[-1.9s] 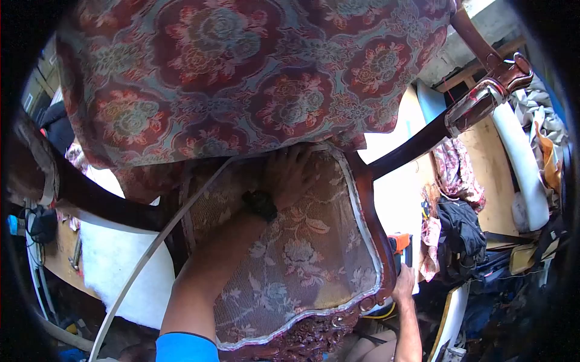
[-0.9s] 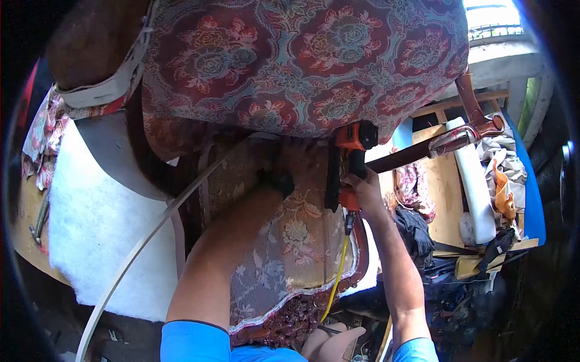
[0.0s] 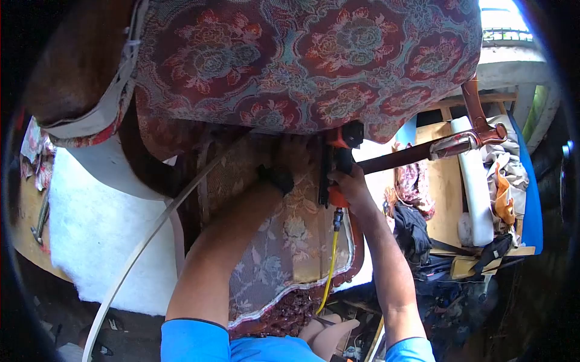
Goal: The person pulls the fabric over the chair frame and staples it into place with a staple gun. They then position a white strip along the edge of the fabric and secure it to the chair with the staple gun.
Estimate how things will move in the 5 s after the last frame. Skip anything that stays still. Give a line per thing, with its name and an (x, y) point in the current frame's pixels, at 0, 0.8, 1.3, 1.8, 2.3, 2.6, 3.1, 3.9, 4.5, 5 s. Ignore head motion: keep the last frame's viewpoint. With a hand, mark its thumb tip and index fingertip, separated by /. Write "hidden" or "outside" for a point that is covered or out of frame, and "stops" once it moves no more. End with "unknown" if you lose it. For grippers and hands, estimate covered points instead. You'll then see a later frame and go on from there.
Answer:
orange and black staple gun: (341, 161) (340, 159) (337, 159) (344, 183) (326, 261) stops
long white strip: (154, 229) (146, 236) (149, 236) (141, 231) (140, 226) (148, 229) (145, 218) (150, 210) (154, 205) (158, 208)
left hand: (316, 160)/(315, 138) (303, 151)/(305, 138) (308, 154)/(308, 138) (303, 150)/(311, 133) (288, 150)/(292, 133) (272, 147)/(280, 129) (276, 148)/(285, 132) (272, 146)/(281, 131) (276, 149)/(283, 136) (274, 152)/(279, 136)
right hand: (330, 173)/(332, 169) (334, 175)/(333, 170) (328, 172)/(328, 165) (341, 200)/(340, 187) (325, 285)/(335, 262) (333, 213)/(339, 195) (304, 156)/(306, 135) (298, 157)/(303, 134) stops

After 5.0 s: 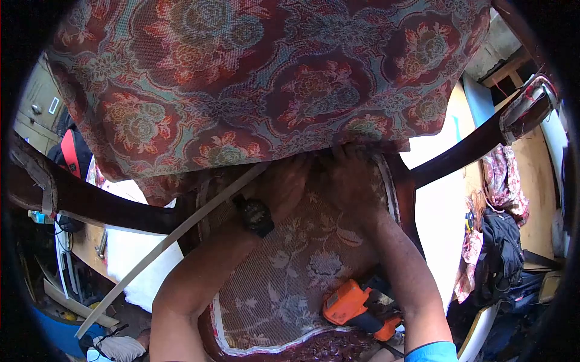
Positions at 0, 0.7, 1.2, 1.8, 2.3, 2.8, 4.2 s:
orange and black staple gun: (362, 309) (362, 309) (363, 305) (355, 163) (354, 155) (364, 151) (360, 141)
long white strip: (168, 242) (166, 246) (170, 248) (195, 239) (199, 235) (207, 230) (204, 237)
red and teal floral fabric: (258, 80) (244, 74) stops
left hand: (296, 176)/(301, 156) (302, 175)/(310, 151) (307, 171)/(315, 148) (318, 169)/(317, 147) (317, 161)/(313, 138) (319, 157)/(313, 138) (300, 157)/(302, 146)
right hand: (323, 174)/(322, 150) (377, 232)/(379, 217) (359, 332)/(370, 312) (360, 193)/(358, 178) (368, 186)/(363, 155) (371, 170)/(368, 160) (371, 168)/(368, 155)

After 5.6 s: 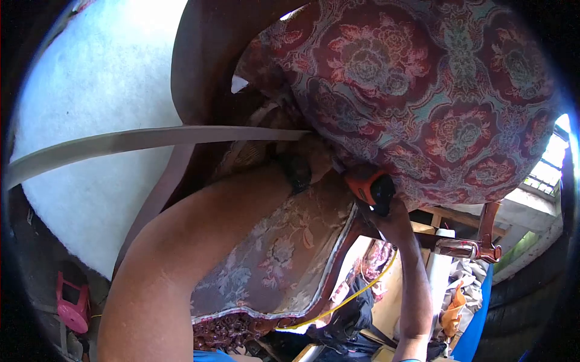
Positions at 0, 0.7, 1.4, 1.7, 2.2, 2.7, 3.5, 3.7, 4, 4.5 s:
orange and black staple gun: (372, 192) (365, 188) (355, 303) (339, 300) (330, 296) stops
long white strip: (159, 137) (157, 141) (147, 129) (161, 132) (193, 146) (167, 153) (204, 129) (206, 125) (218, 132) (200, 120)
red and teal floral fabric: (417, 100) (417, 100) (417, 100) (417, 100) (403, 108) (402, 107) (399, 111) (399, 110) (404, 116) (404, 116)
left hand: (317, 163)/(321, 159) (323, 161)/(321, 157) (320, 161)/(326, 152) (355, 181)/(352, 162) (316, 155)/(331, 139) (340, 151)/(331, 144) (321, 145)/(317, 139) (316, 148)/(320, 133) (326, 156)/(333, 142) (297, 161)/(316, 148)
right hand: (367, 212)/(371, 197) (361, 206)/(367, 191) (348, 323)/(360, 307) (336, 307)/(349, 302) (361, 294)/(365, 289) (325, 171)/(335, 157) (320, 175)/(337, 154) (319, 175)/(332, 153) stops

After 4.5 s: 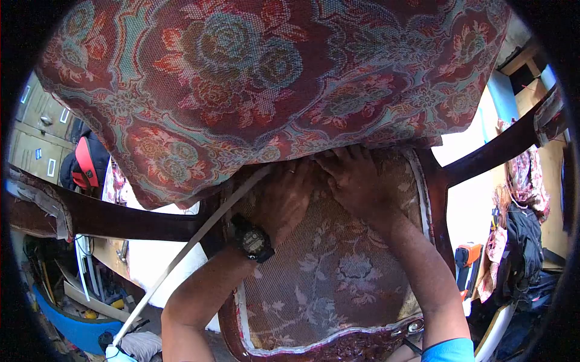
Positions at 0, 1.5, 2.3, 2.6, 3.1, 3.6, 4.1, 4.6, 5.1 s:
orange and black staple gun: (468, 267) (472, 264) (339, 160) (349, 159) (347, 151) (351, 152) (339, 155) (337, 156) (331, 162)
long white strip: (192, 242) (185, 265) (224, 259) (228, 257) (234, 259) (233, 263) (236, 264) (231, 264) (221, 266)
red and teal floral fabric: (272, 80) (256, 53) stops
left hand: (298, 190)/(305, 163) (305, 191)/(314, 155) (316, 173)/(315, 157) (308, 169)/(306, 149) (312, 163)/(310, 142) (323, 171)/(319, 150) (323, 168)/(320, 147) (316, 174)/(312, 152) (302, 180)/(301, 171)
right hand: (333, 178)/(318, 151) (469, 277)/(482, 259) (369, 176)/(353, 138) (383, 161)/(355, 134) (384, 164)/(367, 134) (386, 163)/(370, 137) (381, 172)/(368, 141) (377, 170)/(359, 140) (374, 172)/(361, 144)

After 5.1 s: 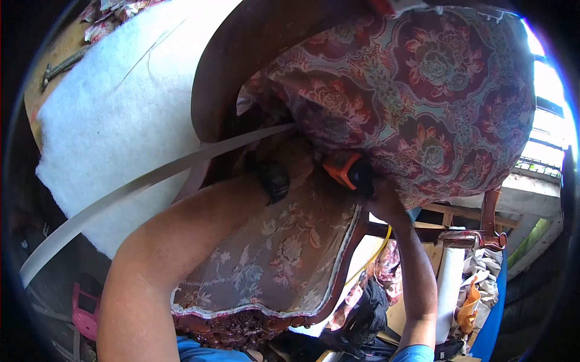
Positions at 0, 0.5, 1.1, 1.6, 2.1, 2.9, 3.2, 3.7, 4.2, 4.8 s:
orange and black staple gun: (349, 175) (344, 168) (342, 171) (367, 310) (327, 301) (358, 298) stops
long white strip: (150, 178) (150, 188) (140, 178) (133, 173) (311, 133) (314, 137) (299, 133) (304, 134) (305, 132) (252, 132)
red and teal floral fabric: (403, 104) (403, 104) (403, 104) (403, 104) (389, 111) (383, 107) (372, 99) (379, 101) (377, 100) (376, 105)
left hand: (302, 164)/(302, 157) (302, 164)/(310, 149) (298, 167)/(307, 152) (303, 167)/(320, 155) (298, 138)/(301, 122) (311, 124)/(308, 116) (294, 120)/(292, 114) (300, 131)/(301, 123) (304, 126)/(308, 120) (293, 147)/(312, 134)
right hand: (356, 197)/(359, 177) (349, 192)/(353, 173) (350, 196)/(353, 174) (358, 322)/(367, 313) (317, 310)/(335, 304) (313, 172)/(326, 155) (296, 164)/(313, 142) (297, 160)/(314, 139) (294, 161)/(309, 146) (294, 168)/(309, 145)

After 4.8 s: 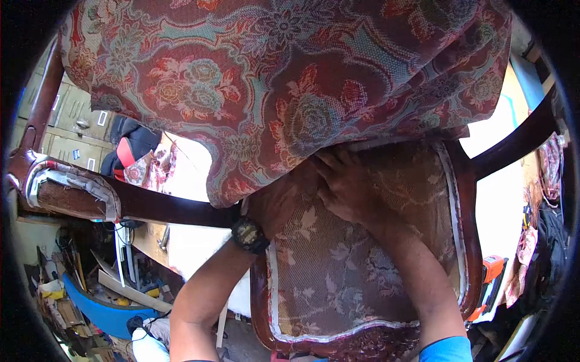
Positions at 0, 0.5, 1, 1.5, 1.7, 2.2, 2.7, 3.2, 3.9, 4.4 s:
orange and black staple gun: (490, 282) (490, 282) (490, 282) (488, 279) (504, 280) (400, 231) (358, 167) (353, 167) (377, 170) (381, 168)
long white strip: (244, 208) (232, 229) (236, 221) (234, 228) (239, 226) (260, 217) (270, 216) (269, 218) (267, 222) (273, 220)
red and teal floral fabric: (285, 81) (291, 70) (299, 57) stops
left hand: (295, 180)/(297, 156) (306, 189)/(308, 161) (311, 188)/(311, 153) (312, 193)/(313, 157) (305, 191)/(303, 164) (312, 179)/(315, 158) (304, 178)/(301, 160) (298, 185)/(297, 175) (306, 184)/(303, 168) (306, 185)/(304, 171)
right hand: (322, 188)/(315, 159) (321, 183)/(318, 158) (499, 263)/(497, 251) (476, 292)/(487, 290) (495, 293)/(496, 295) (395, 276)/(401, 244) (371, 191)/(367, 164) (364, 179)/(365, 169) (381, 183)/(378, 165) (383, 172)/(378, 151)

